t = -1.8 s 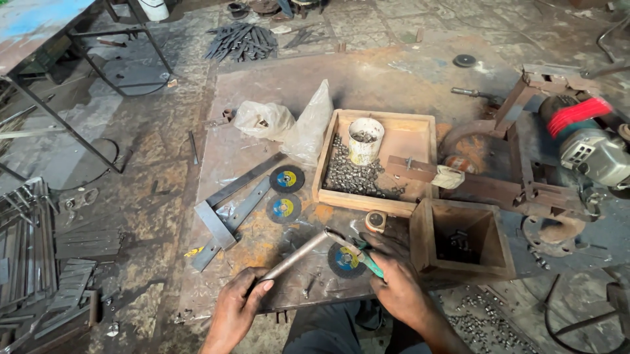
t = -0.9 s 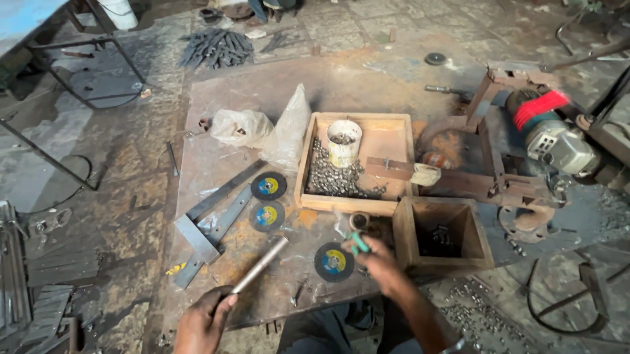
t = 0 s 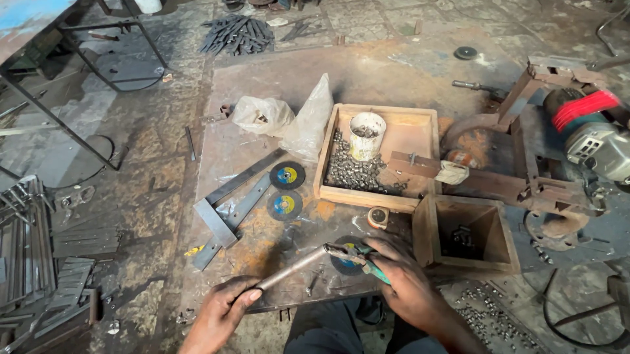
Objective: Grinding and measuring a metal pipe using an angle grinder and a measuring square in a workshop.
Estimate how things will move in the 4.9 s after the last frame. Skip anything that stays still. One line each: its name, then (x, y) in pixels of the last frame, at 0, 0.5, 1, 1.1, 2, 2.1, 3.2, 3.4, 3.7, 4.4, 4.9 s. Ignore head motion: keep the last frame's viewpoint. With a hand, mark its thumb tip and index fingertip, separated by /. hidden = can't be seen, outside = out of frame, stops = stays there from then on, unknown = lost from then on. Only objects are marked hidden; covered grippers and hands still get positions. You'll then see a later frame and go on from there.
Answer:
silver metal pipe: (261, 286) (249, 286) (247, 274) (250, 274) (336, 252) (360, 245) (412, 248) (323, 229) (292, 255) (328, 256) (354, 262)
green-handled pliers: (361, 260) (361, 264) (375, 206) (372, 204) (365, 235) stops
left hand: (257, 294)/(257, 283) (256, 290)/(252, 277) (240, 284)/(236, 272) (245, 285)/(242, 272) (327, 258)/(325, 246) (352, 253)/(351, 241) (401, 256)/(419, 237) (323, 241)/(325, 223) (288, 265)/(288, 250) (325, 263)/(327, 248) (354, 269)/(355, 252)
right hand: (384, 278)/(369, 253) (383, 286)/(367, 269) (368, 222)/(361, 212) (363, 222)/(357, 209) (417, 279)/(421, 260) (457, 295)/(462, 275) outside/(436, 343) (449, 294)/(447, 279) (427, 231)/(423, 223) (441, 220)/(436, 213) (463, 241)/(455, 233)

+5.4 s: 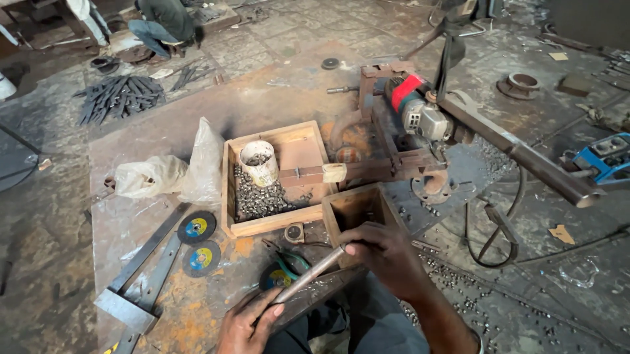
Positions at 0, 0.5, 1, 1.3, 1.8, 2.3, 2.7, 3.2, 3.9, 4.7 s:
silver metal pipe: (280, 300) (286, 288) (351, 174) (362, 164) (364, 164) (360, 165) (368, 163) (360, 163) stops
left hand: (278, 308)/(278, 290) (289, 294)/(286, 276) (359, 176)/(358, 165) (373, 166)/(368, 160) (375, 167)/(370, 161) (380, 165)/(367, 166) stops
right hand: (348, 246)/(344, 238) (364, 246)/(371, 236) (620, 192)/outside (627, 193)/outside (593, 180)/outside (498, 190)/(530, 158) (492, 201)/(517, 173) (485, 205)/(510, 182) (483, 206)/(502, 185) (486, 205)/(510, 181)

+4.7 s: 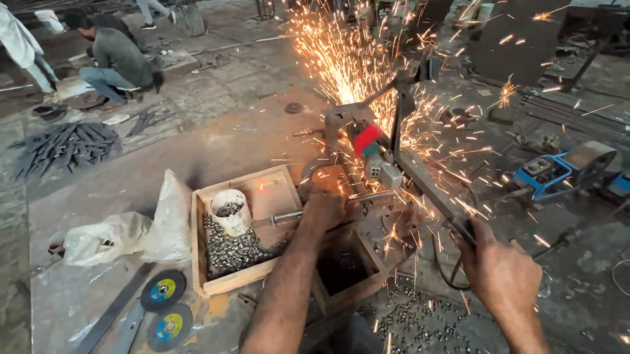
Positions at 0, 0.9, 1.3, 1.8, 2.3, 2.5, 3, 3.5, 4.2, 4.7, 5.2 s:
silver metal pipe: (335, 205) (329, 209) (329, 207) (328, 208) (328, 210) (329, 209) (328, 209) (329, 210) (336, 207) (342, 219) outside
left hand: (356, 204)/(341, 204) (350, 205)/(340, 204) (354, 205)/(341, 203) (355, 205)/(345, 200) (354, 207)/(341, 205) (354, 207)/(345, 200) (356, 207)/(342, 205) (358, 207)/(347, 202) (352, 209)/(344, 201) (345, 227)/(343, 216) outside
right hand: (459, 244)/(476, 220) (452, 248)/(471, 229) (452, 250)/(469, 230) (455, 251)/(470, 230) (454, 252)/(471, 231) (454, 251)/(470, 231) (453, 252)/(471, 233) (455, 252)/(472, 231) (524, 280)/(565, 256) outside/(445, 340) outside/(279, 352)

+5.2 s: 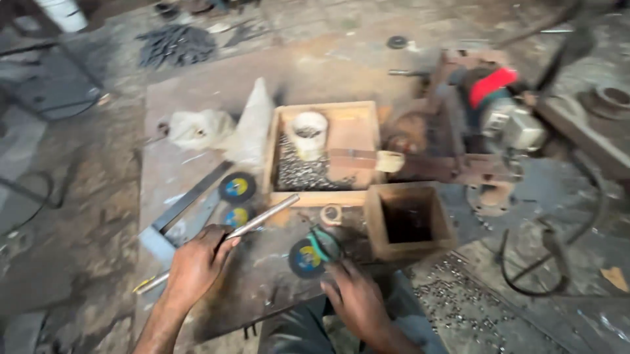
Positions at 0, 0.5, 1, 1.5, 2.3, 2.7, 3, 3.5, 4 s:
silver metal pipe: (219, 244) (227, 211) (226, 213) (215, 235) (278, 248) (327, 244) (390, 226) (433, 218) (424, 223)
green-handled pliers: (319, 239) (307, 237) (324, 218) (317, 221) (326, 238) stops
left hand: (238, 241)/(231, 230) (243, 209)/(240, 210) (237, 212)/(238, 206) (220, 236)/(223, 222) (280, 255)/(284, 242) (327, 250)/(333, 236) (408, 208)/(411, 206) (460, 200)/(456, 199) (442, 213)/(443, 216)
right hand: (325, 286)/(328, 263) (308, 248)/(311, 237) (315, 227)/(320, 232) (317, 245)/(305, 226) (374, 218)/(377, 211) (396, 206)/(398, 204) (407, 182)/(409, 187) (432, 192)/(435, 197) (424, 201)/(422, 208)

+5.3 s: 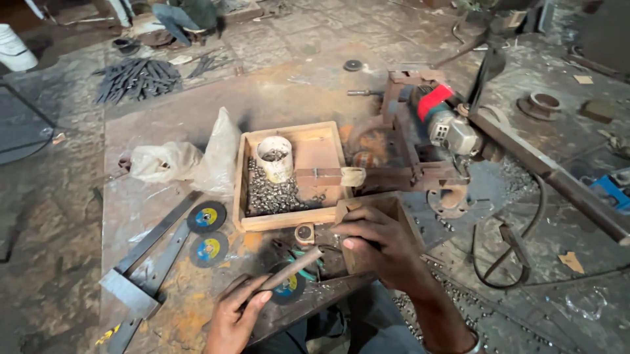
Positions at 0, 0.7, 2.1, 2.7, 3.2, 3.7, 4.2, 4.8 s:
silver metal pipe: (264, 288) (273, 289) (382, 166) stops
left hand: (268, 294)/(267, 278) (278, 296)/(277, 277) (400, 169)/(393, 164) (408, 169)/(402, 164) (415, 172)/(398, 170) (414, 171)/(397, 172) (413, 171)/(392, 168) (416, 171)/(397, 166)
right hand: (346, 244)/(339, 229) (346, 261)/(347, 248) (578, 163)/(598, 157) (558, 180)/(587, 175) (530, 213)/(551, 191) (524, 223)/(552, 193) (518, 223)/(545, 211) (520, 225)/(551, 211)

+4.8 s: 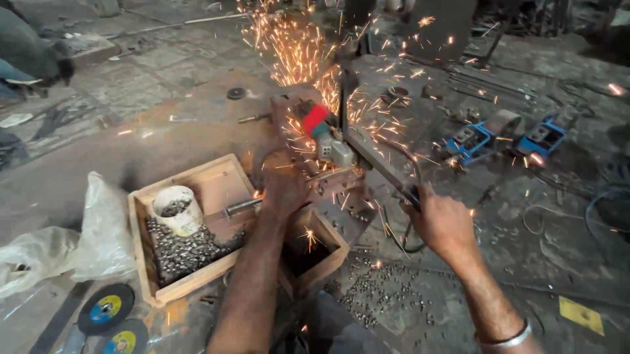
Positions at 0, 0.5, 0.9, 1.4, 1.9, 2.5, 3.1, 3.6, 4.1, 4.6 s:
silver metal pipe: (288, 191) (287, 191) (285, 194) (286, 194) (286, 193) (291, 191) (290, 189) (279, 222) outside outside
green-handled pliers: hidden hidden hidden hidden hidden hidden hidden (250, 313) (228, 321) (224, 299)
left hand: (317, 185)/(300, 185) (316, 185)/(302, 184) (316, 185)/(301, 186) (317, 184)/(302, 185) (317, 185)/(302, 184) (319, 187)/(300, 189) (303, 191)/(298, 183) (282, 231)/(278, 219) outside outside
right hand: (406, 208)/(422, 189) (408, 210)/(420, 195) (406, 212)/(420, 196) (406, 213)/(420, 197) (406, 214)/(419, 199) (415, 204)/(429, 187) (459, 260)/(483, 243) (356, 317)/(354, 296) (242, 327)/(236, 312) (225, 312)/(224, 310)

